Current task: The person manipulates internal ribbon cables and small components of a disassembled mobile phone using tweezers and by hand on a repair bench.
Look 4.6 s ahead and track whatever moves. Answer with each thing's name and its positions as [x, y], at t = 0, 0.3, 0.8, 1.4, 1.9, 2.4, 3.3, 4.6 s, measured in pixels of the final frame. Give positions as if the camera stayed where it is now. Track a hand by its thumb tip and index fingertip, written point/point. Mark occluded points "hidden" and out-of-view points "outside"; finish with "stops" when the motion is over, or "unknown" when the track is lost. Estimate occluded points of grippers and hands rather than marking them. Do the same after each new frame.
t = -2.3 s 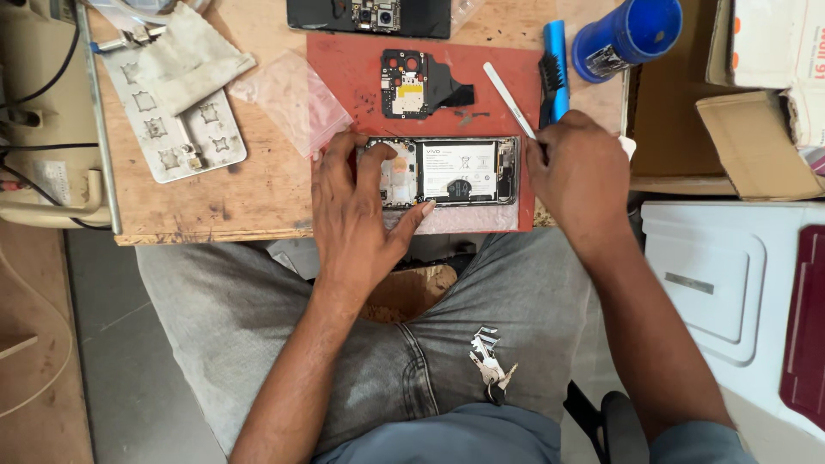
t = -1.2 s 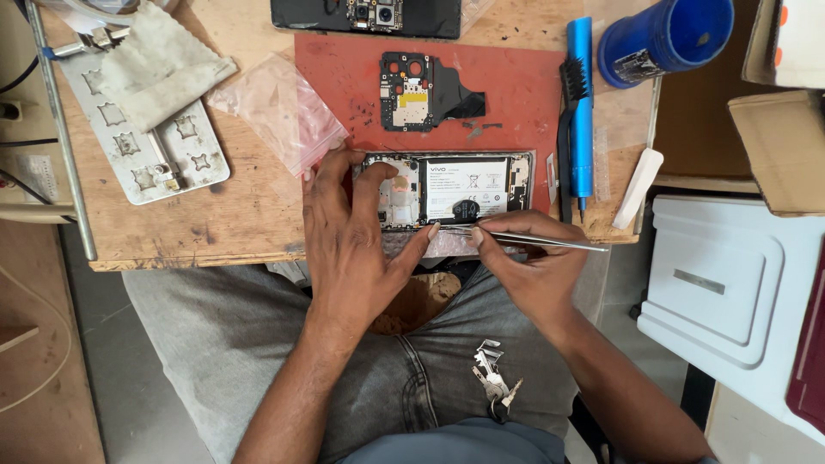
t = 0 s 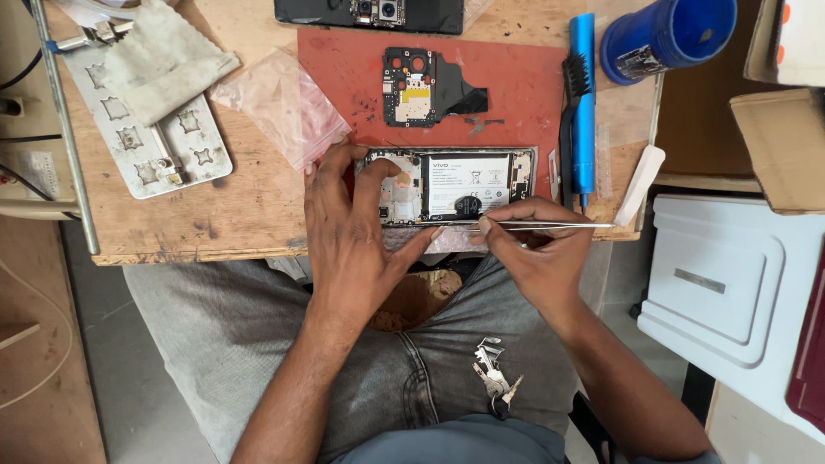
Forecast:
left hand: [431, 230]/[394, 168] [431, 232]/[391, 173] [426, 235]/[388, 179] [424, 233]/[377, 182] [427, 236]/[380, 179] [432, 229]/[377, 185] [440, 227]/[377, 181] [435, 223]/[386, 163]

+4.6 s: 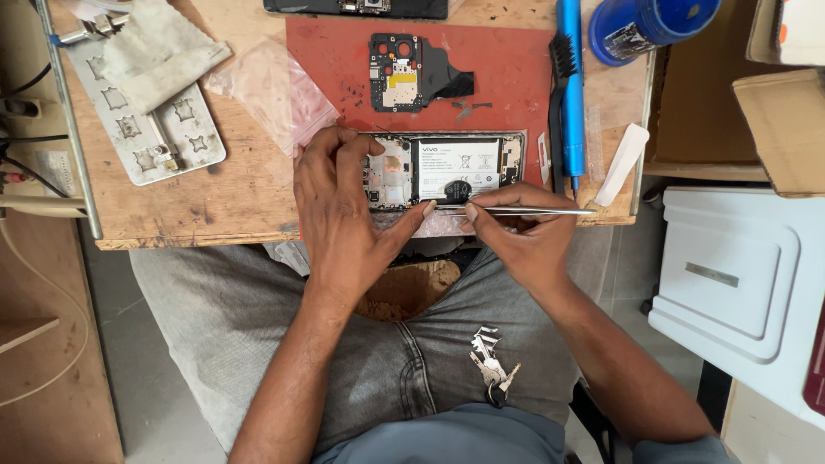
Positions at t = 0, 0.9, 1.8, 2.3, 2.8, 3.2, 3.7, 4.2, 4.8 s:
metal tweezers: [511, 210] [513, 205] [445, 189] [438, 197] [445, 209] [431, 189] [422, 188] stops
left hand: [423, 206]/[372, 146] [422, 207]/[375, 141] [384, 215]/[341, 125] [384, 212]/[335, 126] [383, 213]/[340, 129] [392, 215]/[330, 127] [383, 212]/[336, 129] [384, 213]/[334, 130] [406, 217]/[339, 132]
right hand: [475, 208]/[479, 201] [477, 206]/[480, 199] [438, 201]/[450, 189] [439, 211]/[447, 197] [440, 214]/[441, 203] [436, 204]/[444, 191] stops

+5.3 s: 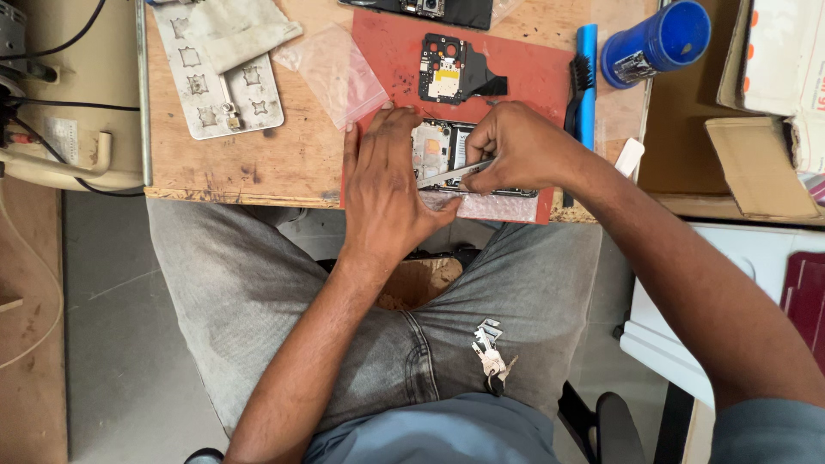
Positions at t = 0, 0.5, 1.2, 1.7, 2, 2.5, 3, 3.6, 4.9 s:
metal tweezers: [462, 171] [461, 173] [552, 137] [546, 191] [539, 203] [533, 210] [533, 203] stops
left hand: [455, 198]/[415, 114] [454, 197]/[414, 121] [458, 199]/[419, 128] [457, 199]/[420, 132] [458, 198]/[419, 134] [455, 201]/[415, 138] [456, 199]/[416, 142] [454, 201]/[414, 149] [454, 195]/[417, 158]
right hand: [472, 186]/[479, 179] [474, 187]/[480, 178] [524, 159]/[514, 165] [519, 188]/[536, 186] [512, 192]/[533, 194] [505, 200]/[521, 202] stops

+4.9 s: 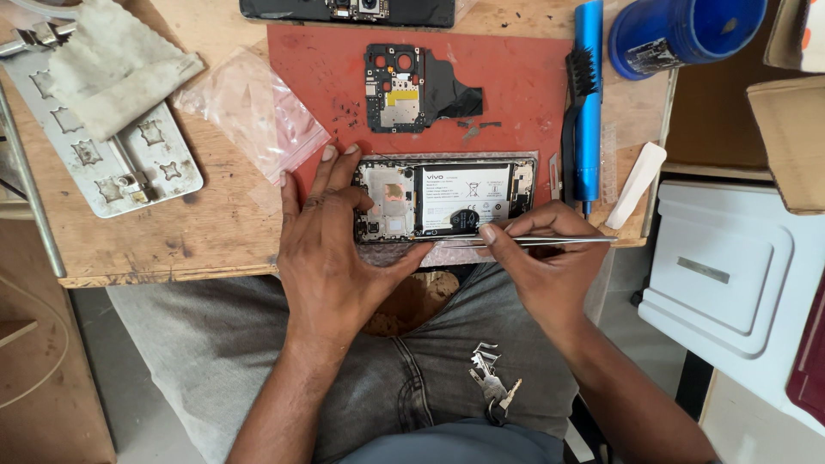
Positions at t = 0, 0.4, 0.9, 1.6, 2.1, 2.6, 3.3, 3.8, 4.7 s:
metal tweezers: [521, 240] [520, 238] [564, 246] [459, 198] [459, 191] [457, 189] [464, 185] [479, 201] [474, 235]
left hand: [422, 240]/[367, 207] [423, 240]/[367, 205] [421, 242]/[362, 204] [419, 238]/[361, 195] [420, 239]/[359, 189] [420, 237]/[359, 186] [421, 231]/[361, 202] [418, 237]/[355, 176] [412, 238]/[351, 175]
right hand: [491, 229]/[509, 234] [490, 227]/[510, 232] [547, 216]/[529, 257] [448, 236]/[452, 224] [448, 233]/[450, 222] [451, 228]/[452, 216] [453, 227]/[456, 221] [459, 238]/[462, 221] [456, 243]/[459, 229]

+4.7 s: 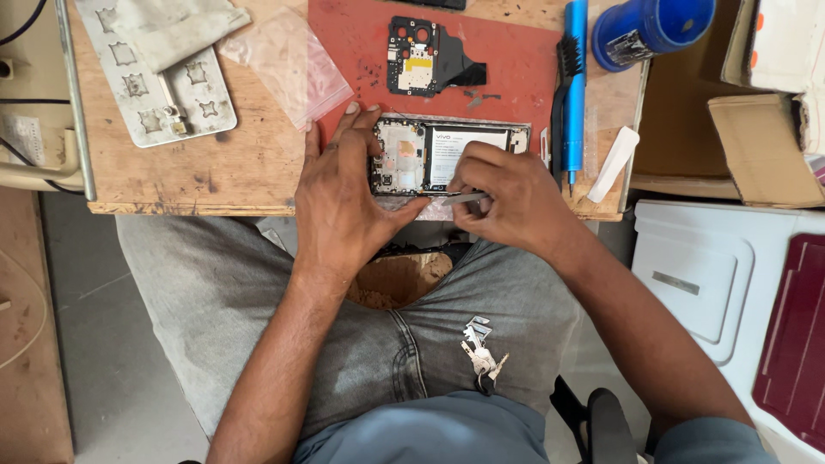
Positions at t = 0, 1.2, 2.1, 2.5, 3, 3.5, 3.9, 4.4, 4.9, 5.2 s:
metal tweezers: [474, 197] [473, 159] [444, 145] [467, 144] [474, 224] [473, 230] [473, 235] [491, 207] [489, 216] [492, 215]
left hand: [420, 199]/[373, 131] [413, 200]/[370, 116] [402, 199]/[361, 135] [404, 196]/[362, 137] [406, 195]/[364, 132] [408, 195]/[364, 141] [404, 202]/[371, 141] [433, 201]/[429, 108] [434, 203]/[424, 109] [432, 206]/[420, 110]
right hand: [458, 206]/[462, 191] [452, 193]/[461, 183] [439, 190]/[453, 180] [451, 193]/[457, 179] [445, 194]/[449, 184] [446, 191]/[454, 193] [448, 207]/[449, 174] [456, 199]/[458, 137] [454, 204]/[456, 147] [455, 206]/[457, 150]

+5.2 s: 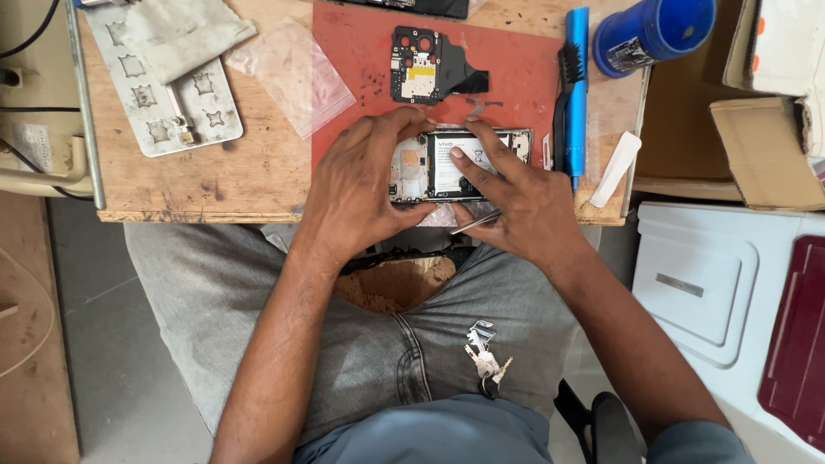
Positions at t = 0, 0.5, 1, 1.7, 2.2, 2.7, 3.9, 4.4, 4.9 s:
metal tweezers: [489, 218] [487, 218] [485, 218] [481, 220] [477, 218] [505, 236] [465, 185] [465, 166] [465, 164]
left hand: [429, 208]/[417, 115] [434, 206]/[415, 115] [429, 209]/[422, 119] [409, 203]/[425, 125] [415, 203]/[434, 134] [410, 219]/[424, 124] [422, 213]/[414, 127] [426, 216]/[431, 134] [426, 213]/[430, 136]
right hand: [452, 209]/[454, 154] [452, 210]/[453, 155] [450, 206]/[453, 150] [451, 208]/[451, 152] [446, 209]/[450, 155] [470, 220]/[469, 202] [465, 219]/[474, 213] [457, 212]/[461, 205] [455, 210]/[466, 203]

